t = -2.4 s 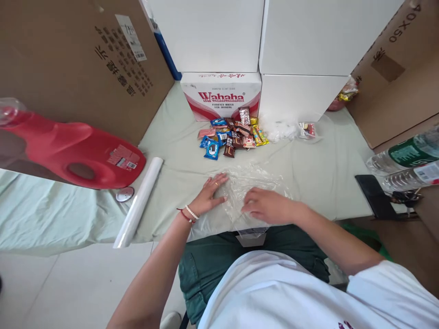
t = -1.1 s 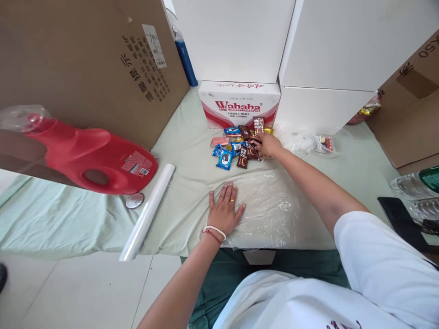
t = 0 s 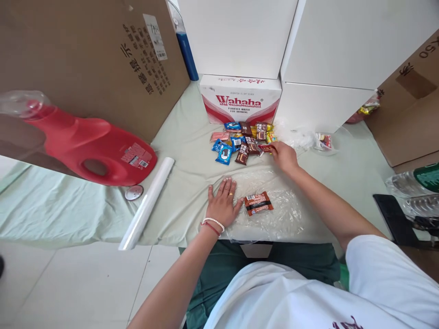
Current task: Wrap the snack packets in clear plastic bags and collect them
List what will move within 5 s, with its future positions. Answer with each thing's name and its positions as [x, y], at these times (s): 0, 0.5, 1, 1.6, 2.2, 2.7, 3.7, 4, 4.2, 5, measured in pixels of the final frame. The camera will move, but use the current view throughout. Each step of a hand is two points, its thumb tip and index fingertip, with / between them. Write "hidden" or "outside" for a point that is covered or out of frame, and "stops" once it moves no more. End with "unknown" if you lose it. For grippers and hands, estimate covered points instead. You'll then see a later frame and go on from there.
clear plastic sheet: [269, 208] [266, 208] [262, 207] [258, 207] [258, 209] [259, 192] [250, 199] [267, 202] [269, 201] [246, 198]
red snack packet: [268, 148] [257, 201] [256, 200] [258, 199] [258, 199] [258, 199] [252, 199] [259, 199] [260, 199] [286, 176]
right hand: [271, 149]/[267, 147] [259, 198]/[257, 185] [261, 204]/[254, 194] [276, 218]/[268, 203] [284, 215]/[279, 219] [276, 173]/[274, 174] [262, 209]/[246, 205] [263, 214]/[251, 207] [281, 201]/[279, 193] [238, 199]/[243, 193]

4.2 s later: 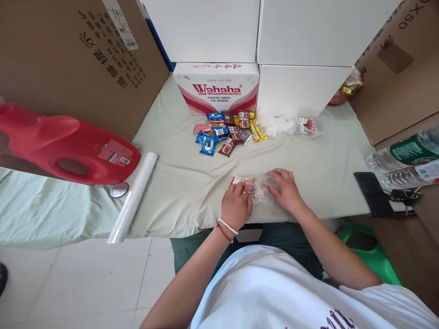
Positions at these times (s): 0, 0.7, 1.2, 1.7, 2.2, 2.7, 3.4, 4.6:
clear plastic sheet: [252, 188] [231, 187] [286, 145] [308, 126] [312, 127] stops
red snack packet: [245, 186] [268, 162] [286, 145] [308, 126] [313, 127] stops
clear plastic sheet: hidden hidden hidden hidden [273, 118] [279, 95] [257, 190] [261, 199]
left hand: [248, 196]/[252, 186] [223, 210]/[229, 196] [214, 201]/[215, 195] [214, 199]/[214, 195] [214, 200]/[214, 195] [211, 202]/[213, 197] [258, 191]/[251, 195] [249, 198]/[243, 190]
right hand: [265, 187]/[263, 179] [222, 188]/[228, 183] [296, 139]/[289, 135] [307, 119]/[310, 122] [277, 107]/[276, 109] [286, 89]/[284, 98] [263, 195]/[266, 197] [270, 188]/[268, 191]

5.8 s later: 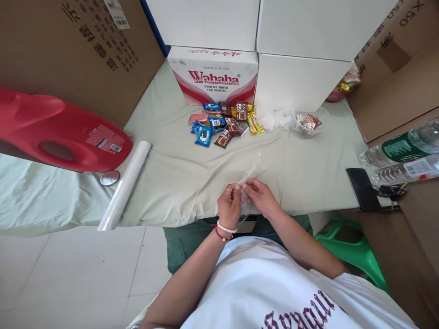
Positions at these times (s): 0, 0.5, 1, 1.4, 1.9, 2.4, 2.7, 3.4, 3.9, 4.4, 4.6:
clear plastic sheet: [247, 187] [241, 188] [236, 175] [244, 179] [249, 187] [244, 184] [248, 185] [244, 181] [244, 182] [250, 185] [250, 185]
brown snack packet: [233, 126] [233, 126] [233, 126] [233, 126] [233, 126] [233, 126] [233, 126] [232, 124] [244, 135] [242, 141] [242, 141]
left hand: [237, 184]/[240, 190] [228, 179]/[233, 186] [205, 178]/[207, 181] [223, 189]/[232, 179] [224, 180]/[221, 169] [224, 188]/[232, 179] [228, 195]/[227, 174] [233, 208]/[230, 178] stops
right hand: [244, 183]/[244, 187] [237, 188]/[239, 190] [261, 173]/[264, 177] [259, 178]/[261, 178] [262, 172]/[263, 172] [248, 171]/[256, 172] [261, 170]/[263, 163] [230, 136]/[235, 120] [248, 135]/[245, 134] [242, 133]/[238, 134] [231, 137]/[223, 137]

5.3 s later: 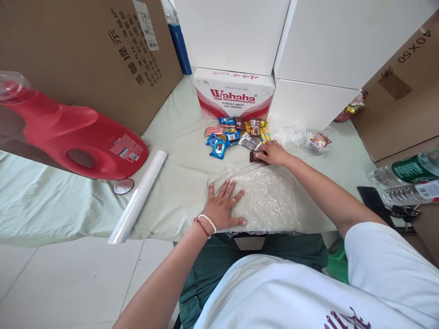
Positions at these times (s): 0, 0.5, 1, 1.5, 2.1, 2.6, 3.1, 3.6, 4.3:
clear plastic sheet: [264, 199] [262, 198] [262, 204] [265, 202] [261, 201] [257, 201] [258, 199] [256, 189] [262, 189]
brown snack packet: [259, 157] [274, 148] [307, 150] [287, 174] [257, 195] [257, 196] hidden hidden hidden
brown snack packet: [259, 155] [275, 146] [309, 149] [285, 172] [255, 192] [255, 194] [262, 195] stops
left hand: [246, 223]/[243, 191] [246, 220]/[236, 186] stops
right hand: [257, 157]/[258, 153] [271, 159]/[274, 149] [299, 159]/[308, 143] [284, 177]/[280, 174] [257, 201]/[254, 188] [257, 203]/[257, 190] [283, 236]/[277, 221] [283, 192]/[279, 195] [256, 175]/[255, 172]

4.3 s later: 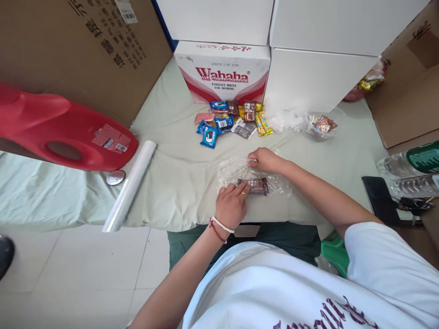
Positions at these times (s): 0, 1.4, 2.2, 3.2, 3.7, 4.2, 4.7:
clear plastic sheet: [254, 180] [256, 186] [241, 180] [313, 118] stops
brown snack packet: [253, 186] [254, 186] [241, 180] [313, 118] stops
clear plastic sheet: hidden hidden hidden hidden [277, 120] [273, 174] [260, 197]
left hand: [242, 198]/[252, 186] [257, 198]/[258, 186] [231, 205]/[239, 199] [222, 202]/[226, 196] [222, 203]/[227, 196] [226, 195]/[229, 185] [244, 197]/[238, 201]
right hand: [249, 165]/[249, 161] [269, 190]/[266, 184] [232, 187]/[239, 178] [316, 113]/[314, 114] [280, 125]/[275, 120] [279, 172]/[279, 170] [285, 182]/[287, 182]

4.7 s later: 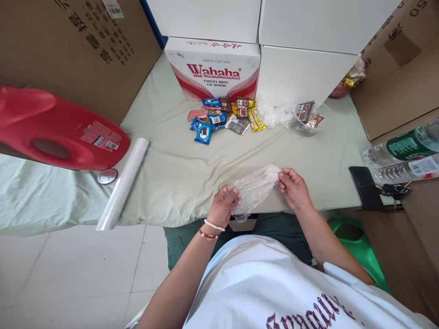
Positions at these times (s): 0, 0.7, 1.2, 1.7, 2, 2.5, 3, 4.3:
clear plastic sheet: [255, 188] [259, 199] [254, 200] [257, 199] [257, 199] [262, 182] [258, 147] [253, 161]
left hand: [240, 189]/[234, 194] [228, 187]/[245, 198] [243, 180]/[238, 178] [249, 190]/[238, 191] [239, 180]/[243, 183] [239, 176]/[232, 178] [229, 183]/[231, 180] [227, 163]/[224, 164]
right hand: [278, 173]/[280, 174] [256, 191]/[249, 184] [262, 198]/[258, 194] [268, 178]/[263, 183] [258, 182]/[259, 184] [266, 161]/[268, 164] [270, 172]/[265, 172] [275, 176]/[278, 170]

